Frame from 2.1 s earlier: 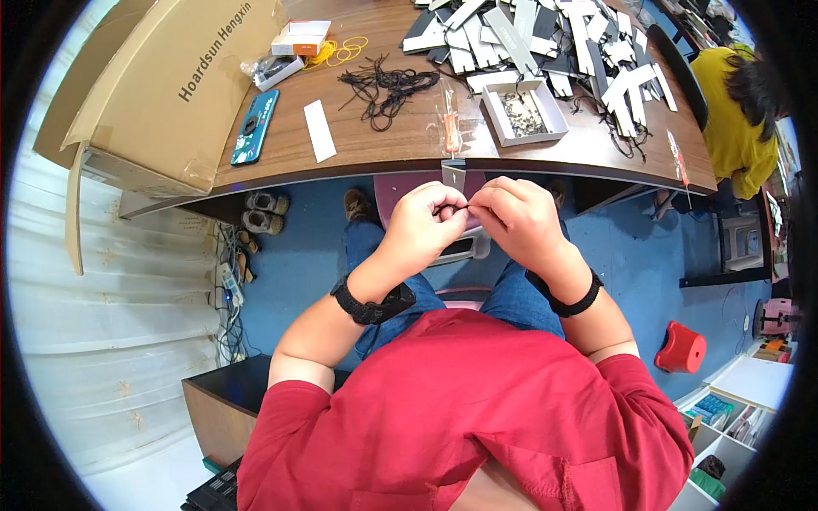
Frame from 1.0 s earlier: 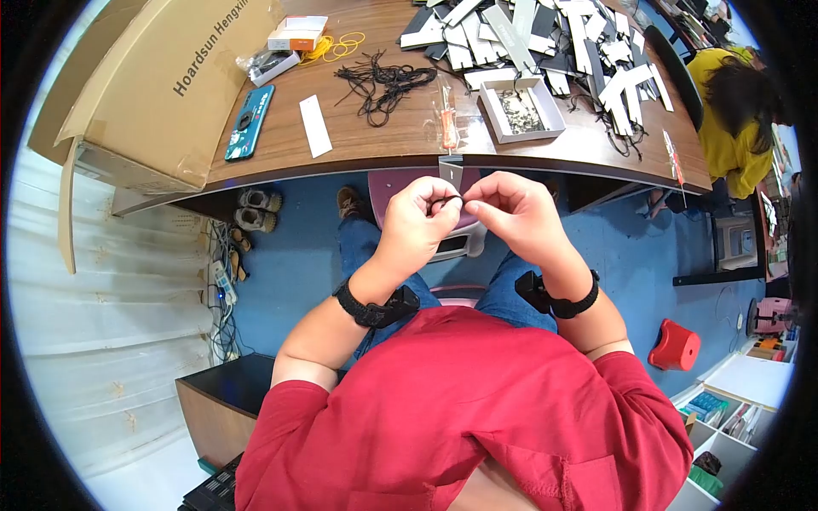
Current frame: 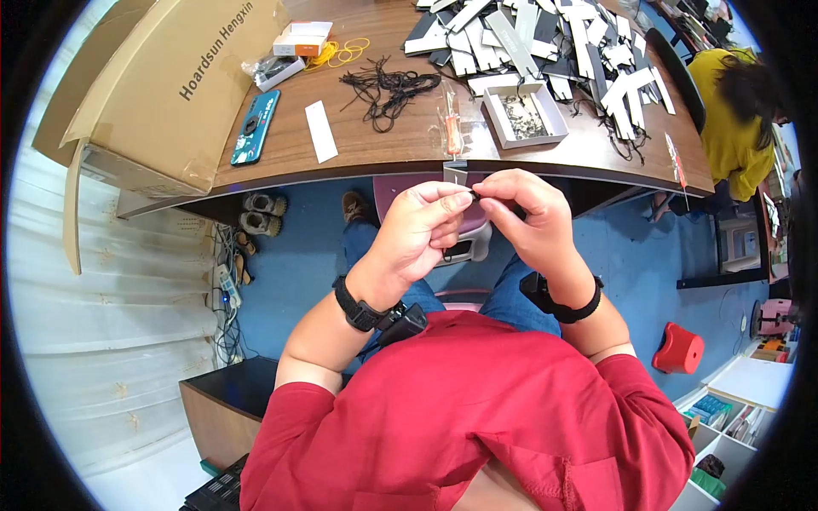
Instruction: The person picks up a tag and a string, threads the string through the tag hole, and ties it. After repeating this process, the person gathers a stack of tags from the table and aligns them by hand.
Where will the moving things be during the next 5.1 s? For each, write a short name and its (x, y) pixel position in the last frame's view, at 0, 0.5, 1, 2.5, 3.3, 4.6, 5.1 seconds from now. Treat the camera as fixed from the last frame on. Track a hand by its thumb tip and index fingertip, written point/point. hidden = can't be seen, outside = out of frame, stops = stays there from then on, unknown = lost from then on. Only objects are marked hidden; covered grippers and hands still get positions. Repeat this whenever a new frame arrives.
black string: (476, 194) (474, 197) (479, 199) (490, 214) (497, 211) (472, 201) (460, 205)
left hand: (461, 196)/(468, 194) (470, 204)/(473, 202) (466, 201)/(470, 199) (482, 214)/(486, 212) (483, 218)/(486, 214) (445, 198)/(443, 201) (453, 206)/(460, 212)
right hand: (485, 204)/(483, 191) (482, 202)/(490, 197) (488, 206)/(490, 198) (493, 224)/(489, 208) (511, 201)/(503, 202) (501, 210)/(498, 200) (467, 214)/(471, 209)

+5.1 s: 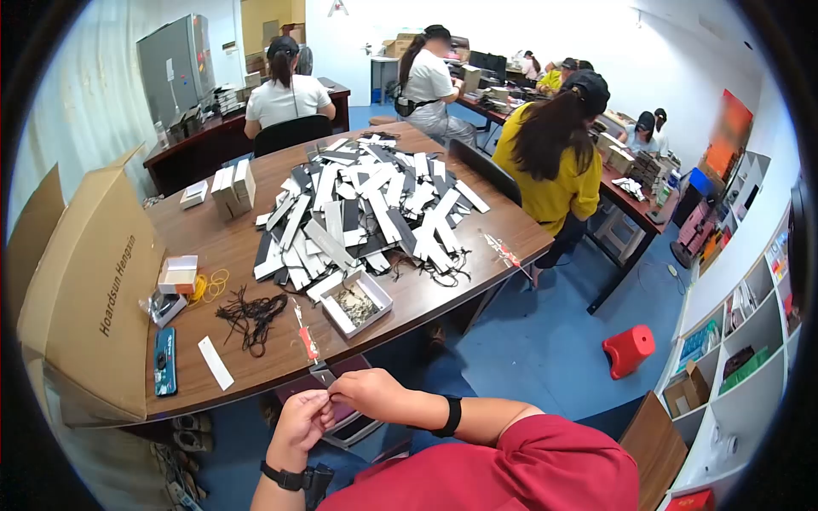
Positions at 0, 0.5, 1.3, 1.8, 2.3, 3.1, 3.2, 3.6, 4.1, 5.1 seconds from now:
white paper tag: (325, 379) (325, 379) (325, 379) (325, 379) (316, 380) (326, 385) (329, 394) (330, 398) (330, 395) (337, 406)
left hand: (325, 397)/(333, 399) (322, 392)/(323, 390) (318, 384)/(320, 380) (329, 386)/(330, 384) (330, 389)/(331, 388) (329, 395)/(332, 392) (330, 397)/(334, 396) (330, 405)/(333, 404) (306, 408)/(310, 406) (332, 412)/(330, 393)
right hand: (337, 400)/(338, 395) (332, 401)/(329, 390) (332, 382)/(332, 385) (337, 391)/(336, 392) (329, 378)/(327, 373) (331, 390)/(332, 384) (335, 400)/(333, 394) (327, 386)/(328, 382) (344, 360)/(335, 364) (331, 405)/(328, 405)

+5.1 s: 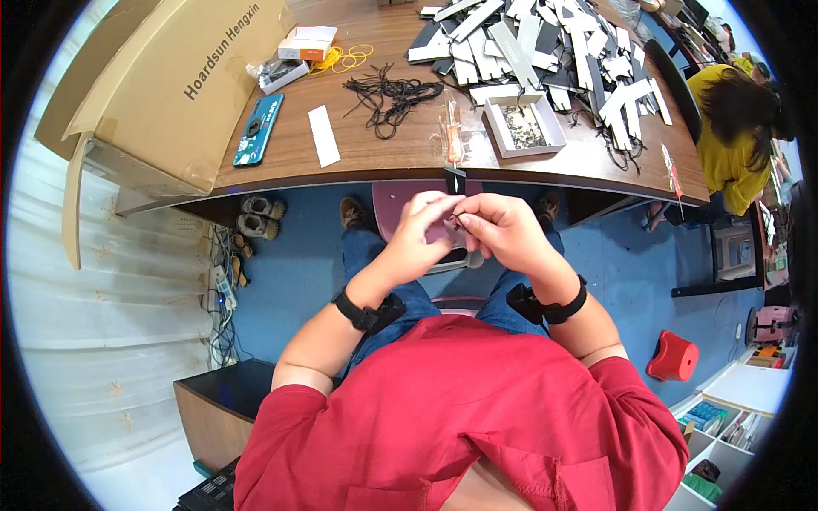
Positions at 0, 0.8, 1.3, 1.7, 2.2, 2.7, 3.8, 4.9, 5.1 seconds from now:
white paper tag: (454, 227) (461, 266) (469, 96) (496, 93) stops
black string: (456, 220) (485, 220) (522, 109) (520, 96) stops
white paper tag: (323, 135) (323, 135) (323, 135) (327, 142) (462, 212) (456, 218) (456, 185) stops
black string: hidden hidden hidden hidden hidden hidden (353, 96) (340, 84) (459, 213)
left hand: (447, 232)/(457, 208) (473, 258)/(454, 277) (382, 173)/(376, 159) (331, 177)/(329, 164) (461, 271)/(463, 256) (402, 175)/(404, 165) (343, 92)/(343, 92) (333, 69)/(337, 71) (452, 202)/(452, 197)
right hand: (460, 223)/(454, 221) (509, 196)/(497, 192) (539, 112)/(537, 117) (548, 99)/(557, 74) (475, 204)/(466, 202) (463, 218)/(467, 215) (457, 262)/(473, 252) (458, 240)/(459, 216) (456, 233)/(454, 207)

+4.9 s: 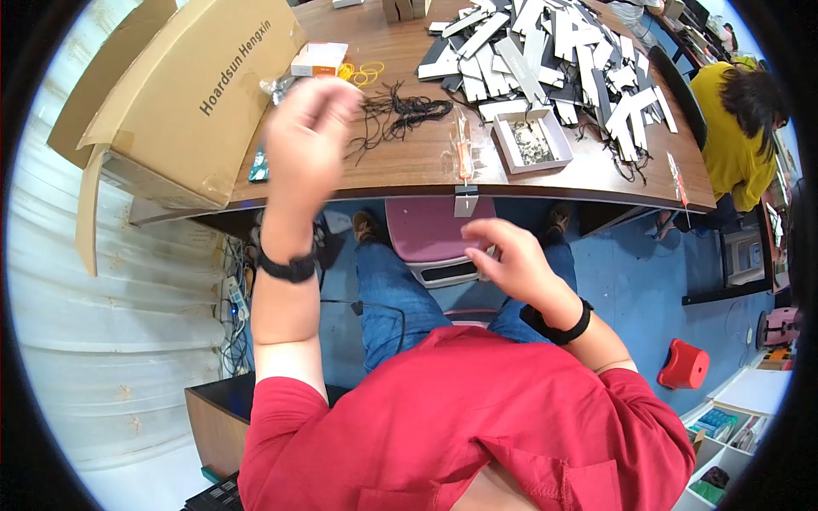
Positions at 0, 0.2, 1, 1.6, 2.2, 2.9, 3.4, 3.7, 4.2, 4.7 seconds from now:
black string: (355, 109) (469, 230) (470, 228) (475, 227) (481, 218) (480, 219) (480, 220) (475, 217) (469, 207) (477, 213)
left hand: (348, 94)/(352, 96) (463, 219)/(463, 215) (434, 222)/(443, 214) (465, 219)/(483, 216) (475, 216)/(489, 200) (475, 223)/(478, 219) (474, 223)/(477, 219) (470, 220)/(473, 216) (464, 214)/(466, 208) (473, 219)/(476, 211)
right hand: (469, 255)/(469, 232) (467, 249)/(465, 224) (509, 230)/(508, 227) (477, 248)/(470, 229) (488, 225)/(487, 216) (534, 143)/(533, 144) (532, 137)/(533, 137) (539, 128)/(539, 128) (485, 207)/(482, 211) (478, 218)/(480, 218)

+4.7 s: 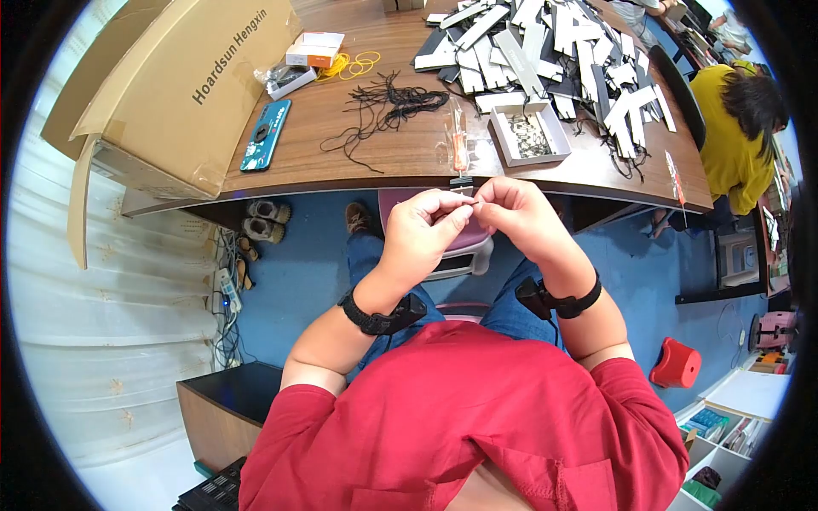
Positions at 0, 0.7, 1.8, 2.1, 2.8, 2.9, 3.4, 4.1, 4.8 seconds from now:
black string: (472, 206) (428, 242) (425, 222) (435, 237) (461, 214) (463, 216) (464, 216) (474, 218) (469, 224)
left hand: (467, 211)/(470, 203) (423, 181)/(432, 182) (335, 169)/(343, 166) (385, 185)/(390, 184) (455, 213)/(458, 217) (458, 216)/(460, 218) (460, 218)/(463, 216) (458, 217)/(452, 219) (470, 230)/(470, 224)
right hand: (473, 211)/(474, 210) (435, 260)/(425, 256) (510, 236)/(510, 236) (500, 237)/(501, 232) (472, 220)/(475, 212) (473, 219)/(475, 211) (478, 221)/(471, 209) (487, 225)/(490, 220) (483, 227)/(485, 221)

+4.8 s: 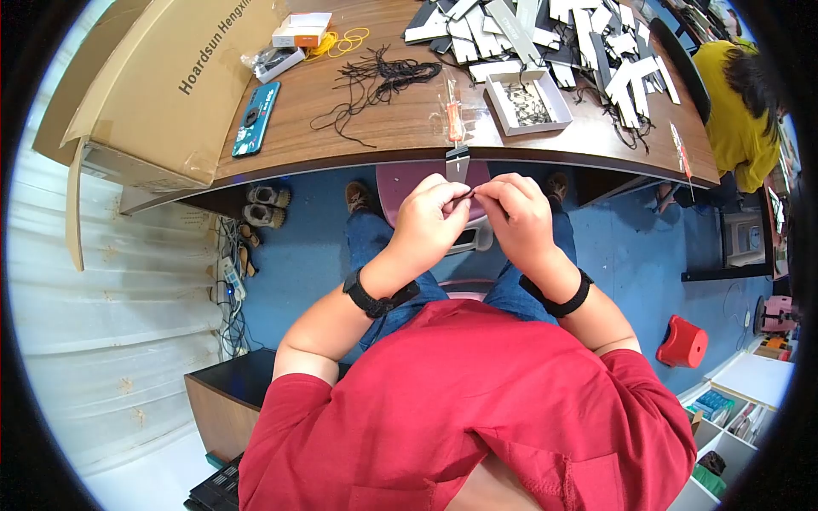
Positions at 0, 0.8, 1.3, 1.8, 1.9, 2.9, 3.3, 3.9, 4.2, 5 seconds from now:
black string: (467, 195) (477, 210) (466, 206) (470, 199) (469, 196) (474, 195) (477, 195) (480, 197) (479, 202) (480, 185)
right hand: (482, 199)/(483, 192) (483, 205)/(481, 212) (482, 204)/(481, 216) (474, 204)/(477, 201) (475, 203)/(479, 196) (484, 201)/(488, 194) (486, 203)/(489, 194) (492, 195)/(484, 196) (484, 212)/(479, 191) (485, 201)/(481, 188)

